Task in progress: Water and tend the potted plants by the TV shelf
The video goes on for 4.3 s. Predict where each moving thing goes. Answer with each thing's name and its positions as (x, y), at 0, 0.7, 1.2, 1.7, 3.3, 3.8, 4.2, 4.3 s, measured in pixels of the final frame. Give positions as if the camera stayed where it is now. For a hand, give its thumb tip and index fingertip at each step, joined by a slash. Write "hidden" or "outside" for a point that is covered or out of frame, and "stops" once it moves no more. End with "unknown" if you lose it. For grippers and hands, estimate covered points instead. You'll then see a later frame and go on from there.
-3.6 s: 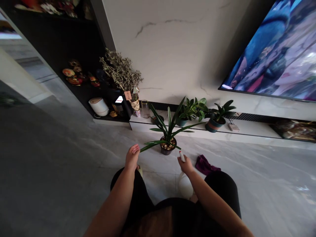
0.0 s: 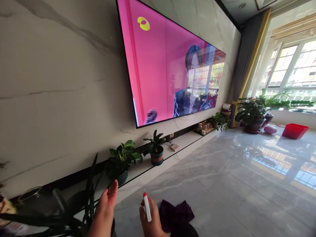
white spray bottle with red nozzle: (148, 214) (140, 234) outside outside outside outside outside outside
right hand: (141, 208)/(140, 206) (130, 230)/(130, 223) outside outside outside outside outside outside

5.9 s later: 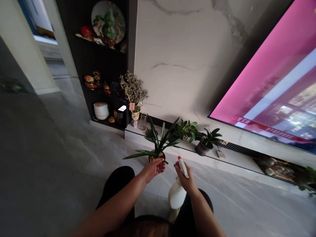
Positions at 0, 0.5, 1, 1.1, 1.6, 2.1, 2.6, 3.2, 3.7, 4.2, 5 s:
white spray bottle with red nozzle: (179, 186) (180, 186) (166, 157) (165, 156) (166, 153) (165, 154) (166, 155) (169, 159) (168, 159) (170, 156) (169, 152)
left hand: (163, 160)/(163, 160) (132, 137)/(137, 134) (143, 129)/(151, 130) (144, 129)/(152, 130) (148, 128)/(156, 129) (148, 128)/(155, 129) (149, 127)/(156, 129) (149, 127)/(155, 130) (142, 131)/(146, 132) (157, 128)/(156, 129) (159, 133)/(160, 129)
right hand: (176, 166)/(176, 165) (176, 167)/(174, 164) (162, 149)/(160, 149) (161, 148)/(159, 148) (159, 145)/(157, 148) (159, 147)/(159, 150) (161, 148)/(161, 150) (164, 149)/(164, 152) (164, 148)/(162, 149) (165, 147)/(164, 149) (165, 145)/(163, 145)

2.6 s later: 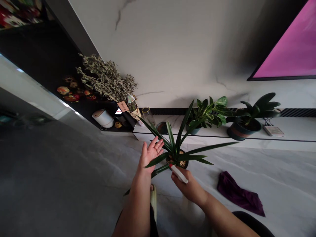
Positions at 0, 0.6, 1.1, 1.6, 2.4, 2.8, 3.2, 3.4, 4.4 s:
white spray bottle with red nozzle: (185, 191) (192, 190) (191, 192) (192, 187) (188, 188) (187, 187) (187, 185) (187, 185) (187, 190)
left hand: (144, 140)/(158, 136) (145, 139)/(158, 137) (142, 140)/(148, 139) (160, 132)/(161, 132) (165, 141)/(165, 133) (164, 138)/(162, 133) (161, 135)/(164, 136) (162, 137)/(164, 134) (146, 135)/(162, 131)
right hand: (172, 175)/(174, 179) (179, 170)/(180, 174) (179, 171)/(176, 170) (180, 170)/(179, 172) (177, 172)/(175, 170) (177, 172)/(174, 170) (177, 172)/(174, 169) (177, 172)/(174, 169) (177, 176)/(175, 176)

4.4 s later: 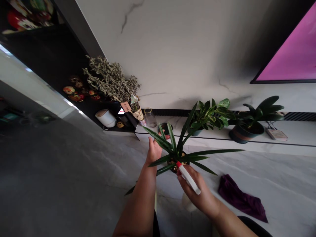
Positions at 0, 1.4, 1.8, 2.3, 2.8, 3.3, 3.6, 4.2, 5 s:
white spray bottle with red nozzle: (189, 191) (196, 193) (197, 193) (196, 194) (193, 194) (190, 192) (189, 191) (181, 186) (190, 189)
left hand: (148, 135)/(164, 131) (151, 134)/(162, 132) (164, 138)/(162, 135) (162, 139)/(161, 136) (163, 143)/(161, 137) (161, 140)/(159, 138) (156, 138)/(158, 142) (156, 139)/(166, 145) (155, 140)/(166, 147)
right hand: (179, 176)/(177, 176) (184, 172)/(181, 171) (185, 171)/(182, 170) (185, 174)/(182, 173) (180, 175)/(176, 171) unknown

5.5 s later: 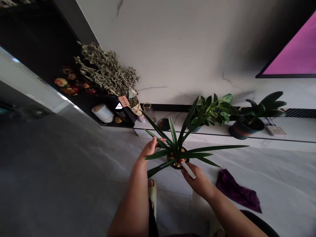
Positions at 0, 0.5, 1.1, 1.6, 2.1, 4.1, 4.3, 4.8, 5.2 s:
white spray bottle with red nozzle: (194, 185) (197, 186) (216, 198) (247, 183) (214, 165) (209, 171) (208, 170) (208, 167) (207, 163)
left hand: (155, 135)/(166, 141) (152, 132)/(157, 134) (179, 144)/(183, 133) (174, 126)/(175, 125) (177, 129)/(185, 135) (184, 135)/(183, 136) (185, 139)/(181, 135) (184, 138)/(186, 137) (187, 138)/(188, 136)
right hand: (183, 169)/(180, 170) (185, 171)/(182, 168) (202, 183)/(195, 179) (252, 158)/(241, 153) (207, 151)/(204, 144) (196, 157)/(195, 158) (196, 158)/(191, 155) (198, 157)/(194, 152) (201, 155)/(197, 149)

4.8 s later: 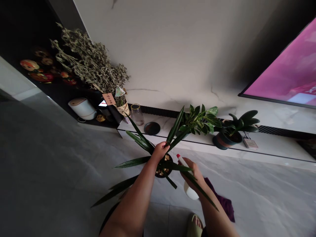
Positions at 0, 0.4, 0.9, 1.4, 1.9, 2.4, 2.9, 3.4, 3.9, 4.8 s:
white spray bottle with red nozzle: (189, 180) (189, 176) (191, 174) (195, 175) (193, 180) (199, 191) (197, 191) (197, 189) (200, 195) outside
left hand: (170, 146)/(171, 145) (172, 147)/(174, 145) (175, 146)/(176, 147) (176, 148)/(176, 147) (174, 147)/(173, 145) (169, 142)/(170, 145) (162, 138)/(164, 143) (162, 137)/(164, 142) (164, 137)/(165, 134) outside
right hand: (181, 168)/(177, 162) (184, 167)/(180, 160) (188, 167)/(184, 162) (192, 167)/(189, 165) (187, 170)/(184, 165) (187, 177)/(183, 174) (183, 172)/(184, 175) (186, 168)/(185, 169) (186, 175)/(184, 175) outside

